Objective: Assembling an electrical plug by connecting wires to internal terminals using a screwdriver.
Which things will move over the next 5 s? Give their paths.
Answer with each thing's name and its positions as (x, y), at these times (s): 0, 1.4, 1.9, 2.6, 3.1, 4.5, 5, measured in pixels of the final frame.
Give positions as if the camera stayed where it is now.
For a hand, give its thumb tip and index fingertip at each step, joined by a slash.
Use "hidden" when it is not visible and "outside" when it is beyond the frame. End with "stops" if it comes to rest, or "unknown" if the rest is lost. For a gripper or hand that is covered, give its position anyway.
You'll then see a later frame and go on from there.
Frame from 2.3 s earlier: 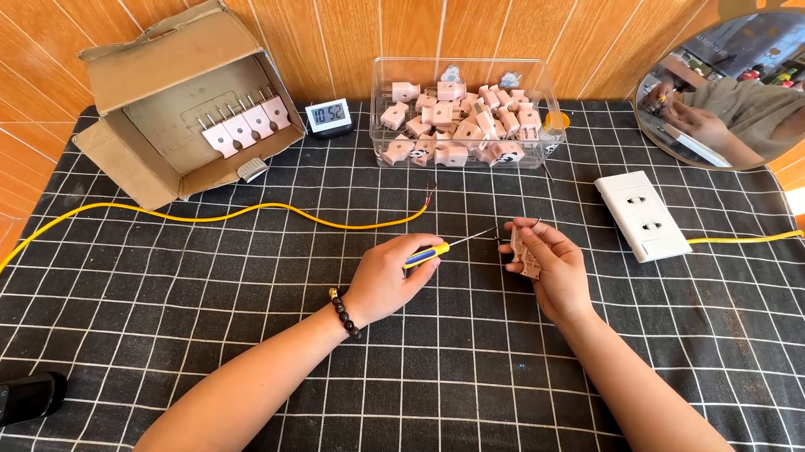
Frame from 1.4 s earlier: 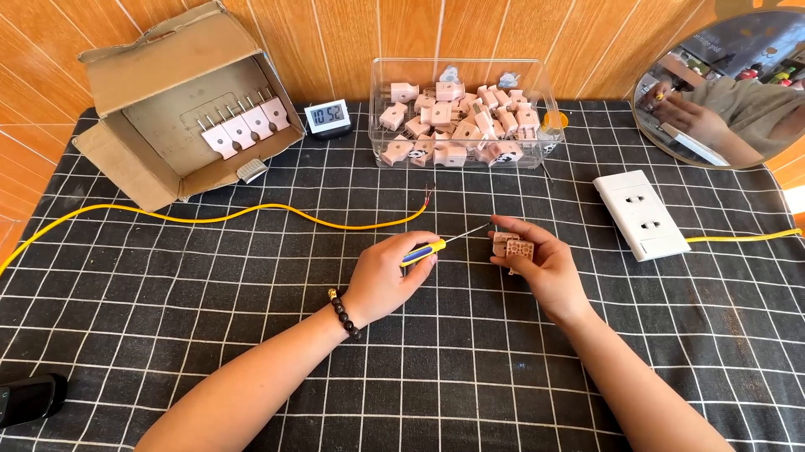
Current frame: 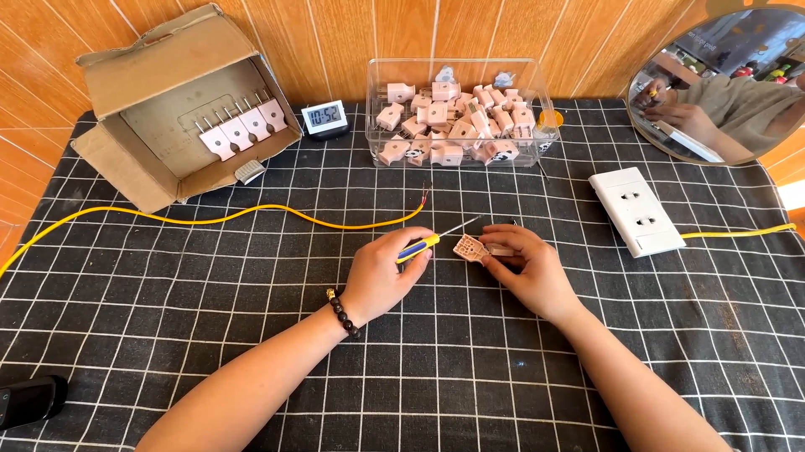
metal plug prong with screw terminal: hidden (521, 224) (512, 229) (515, 229) (518, 229) (502, 239) (505, 237)
left hand: (427, 252)/(431, 230) (435, 258)/(442, 239) (435, 258)/(445, 240) (428, 251)/(432, 233) (431, 255)/(439, 238) (412, 233)/(423, 241) (416, 240)/(426, 241)
right hand: (485, 260)/(481, 240) (528, 220)/(520, 217) (516, 228)/(512, 223) (481, 260)/(480, 257) (525, 224)/(520, 220) (505, 241)/(505, 235) (507, 239)/(507, 232)

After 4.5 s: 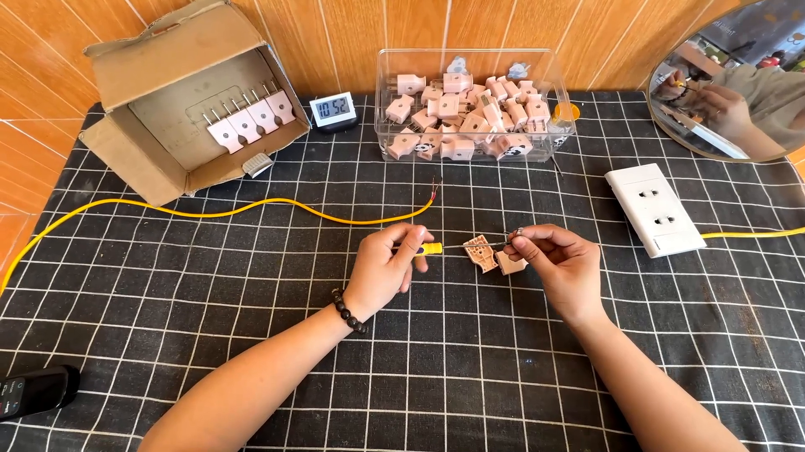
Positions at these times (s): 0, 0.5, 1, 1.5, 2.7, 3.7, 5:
yellow cable with stripped end: (233, 211) (233, 211) (233, 211) (233, 211) (233, 211) (233, 211) (268, 247)
left hand: (422, 228)/(433, 236) (426, 236)/(436, 236) (429, 239)/(436, 249) (432, 243)/(438, 240) (435, 243)/(442, 240) (422, 250)/(426, 236) (447, 270)/(457, 267)

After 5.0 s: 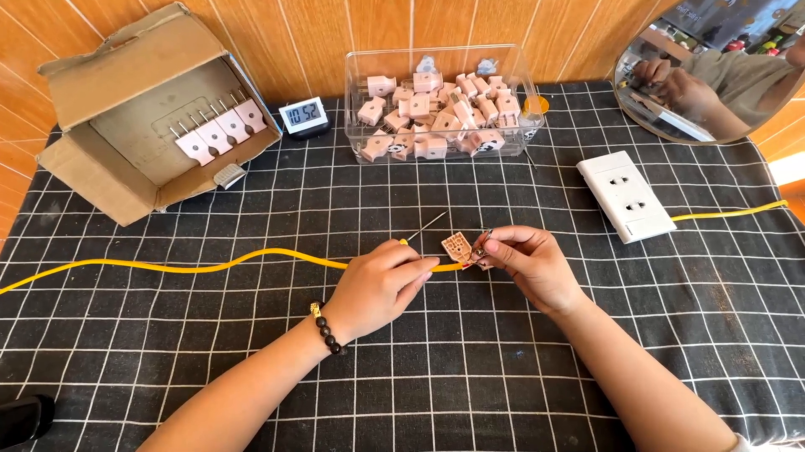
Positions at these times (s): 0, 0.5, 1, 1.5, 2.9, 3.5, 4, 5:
yellow and blue screwdriver: (404, 241) (404, 241) (398, 244) (409, 245) (414, 256) (417, 257) (418, 254) (405, 266)
yellow cable with stripped end: (233, 262) (235, 262) (241, 287) (247, 281) stops
metal plug prong with screw terminal: (482, 244) (480, 246) (487, 237) (492, 233) (484, 238) (488, 236) (491, 235) (457, 190)
left hand: (424, 272)/(433, 268) (425, 277)/(434, 274) (386, 254)/(395, 233) (402, 237)/(410, 236) (417, 262)/(418, 249) (409, 268)/(424, 258) (412, 259)/(424, 247) (415, 270)/(412, 262)
right hand: (489, 242)/(482, 238) (484, 248)/(477, 243) (493, 234)/(484, 229) (498, 227)/(491, 221) (488, 234)/(485, 228) (489, 233)/(487, 228) (491, 232)/(487, 228) (494, 262)/(487, 228)

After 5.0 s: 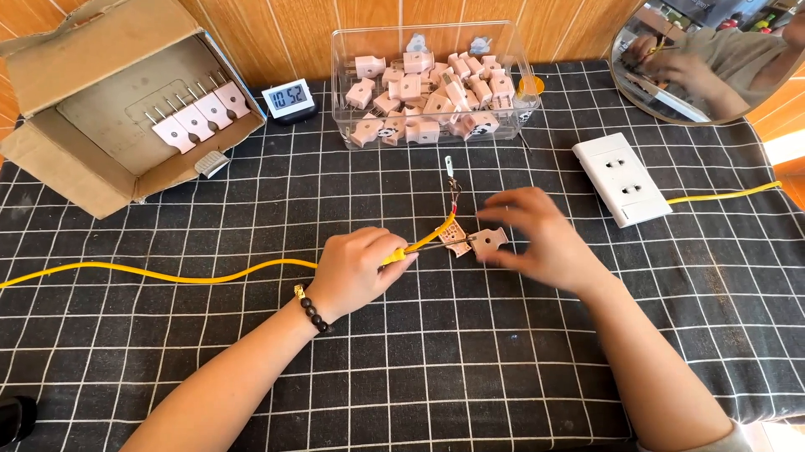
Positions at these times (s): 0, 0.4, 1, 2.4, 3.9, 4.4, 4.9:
yellow and blue screwdriver: (399, 255) (396, 254) (401, 260) (412, 239) (410, 242) (413, 236) (407, 241)
yellow cable with stripped end: (239, 274) (238, 273) (241, 274) (223, 261) stops
pink plug half with centre hole: (488, 241) (520, 208) stops
metal plug prong with screw terminal: (452, 176) (447, 173) (457, 188) (451, 221) stops
metal plug prong with screw terminal: hidden (479, 244) (477, 244) (494, 215) (485, 220) (488, 217) (483, 222)
left hand: (410, 259)/(406, 251) (407, 253)/(403, 249) (410, 263)/(408, 256) (410, 245)/(417, 231) (401, 238)/(411, 229) (402, 240)/(416, 217) (391, 230)/(405, 220)
right hand: (490, 249)/(483, 214) (506, 218)/(516, 198) (488, 244)/(484, 239) (496, 214)/(491, 208) (490, 218)/(487, 213) (492, 217)/(489, 212) (486, 222)/(482, 216)

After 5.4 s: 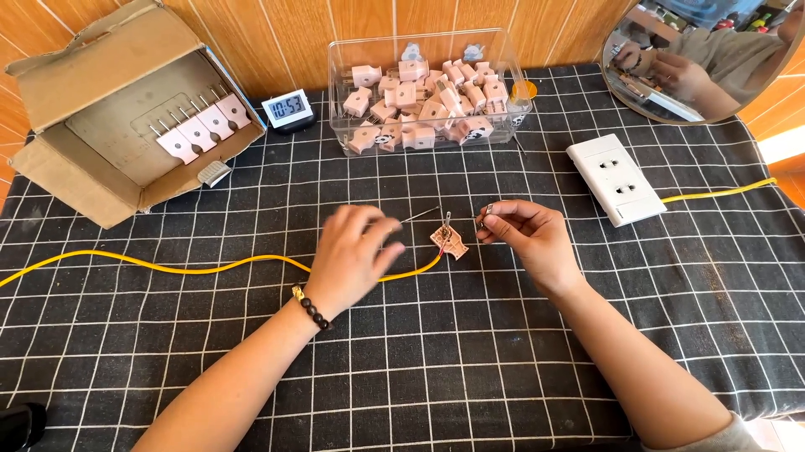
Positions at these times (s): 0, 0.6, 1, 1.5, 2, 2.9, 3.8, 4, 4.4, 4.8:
yellow and blue screwdriver: (399, 223) (386, 227) (386, 227) (386, 227) (386, 227) (395, 242) (398, 243) (397, 239) (402, 245) (408, 247)
yellow cable with stripped end: (221, 267) (225, 265) (234, 277) (233, 277) (234, 270) stops
metal plug prong with screw terminal: (447, 225) (446, 203) (463, 218) (461, 218) (465, 216) (465, 213) (464, 216) stops
metal plug prong with screw terminal: (484, 217) (483, 218) (474, 228) stops
left hand: (396, 246)/(396, 228) (412, 266)/(415, 263) (424, 280)/(426, 275) (420, 276)/(423, 274) (410, 257)/(413, 254) (388, 235)/(399, 234) (391, 238)/(397, 237) (391, 240)/(400, 237) (399, 253)/(407, 235) (400, 256)/(413, 246)
right hand: (487, 217)/(483, 211) (486, 217)/(481, 214) (478, 227)/(474, 221) (469, 233)/(464, 228) (479, 228)/(470, 225) (479, 225)/(470, 221) (471, 231)/(467, 227) stops

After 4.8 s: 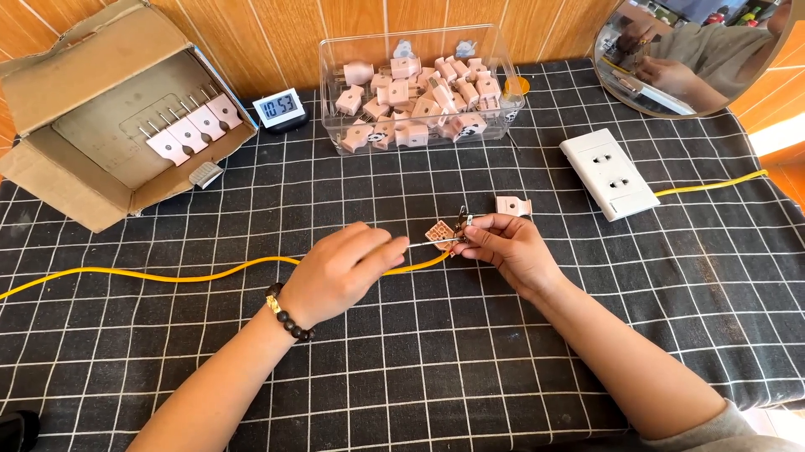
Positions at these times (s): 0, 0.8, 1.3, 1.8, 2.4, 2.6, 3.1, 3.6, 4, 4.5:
yellow and blue screwdriver: (402, 246) (367, 228) stops
yellow cable with stripped end: (230, 271) (230, 278) (231, 287) (229, 288) (231, 286) (231, 287) (230, 290) stops
pink plug half with ribbed interior: (441, 236) (441, 236) (446, 242) (462, 228) stops
metal plug prong with screw terminal: (462, 217) (449, 219) (444, 221) (440, 216) (454, 218) (450, 221) (449, 226) (451, 225) stops
metal plug prong with screw terminal: (467, 229) (461, 238) (451, 231) (445, 225) (458, 222) stops
left hand: (394, 255)/(407, 245) (420, 273)/(423, 266) (421, 271)/(428, 266) (419, 268)/(429, 263) (420, 270)/(435, 256) stops
right hand: (468, 229)/(464, 226) (472, 230)/(463, 223) (447, 257)/(452, 243) (457, 246)/(461, 205) (454, 245)/(448, 215) (451, 249)/(445, 216) (450, 248)/(450, 218) stops

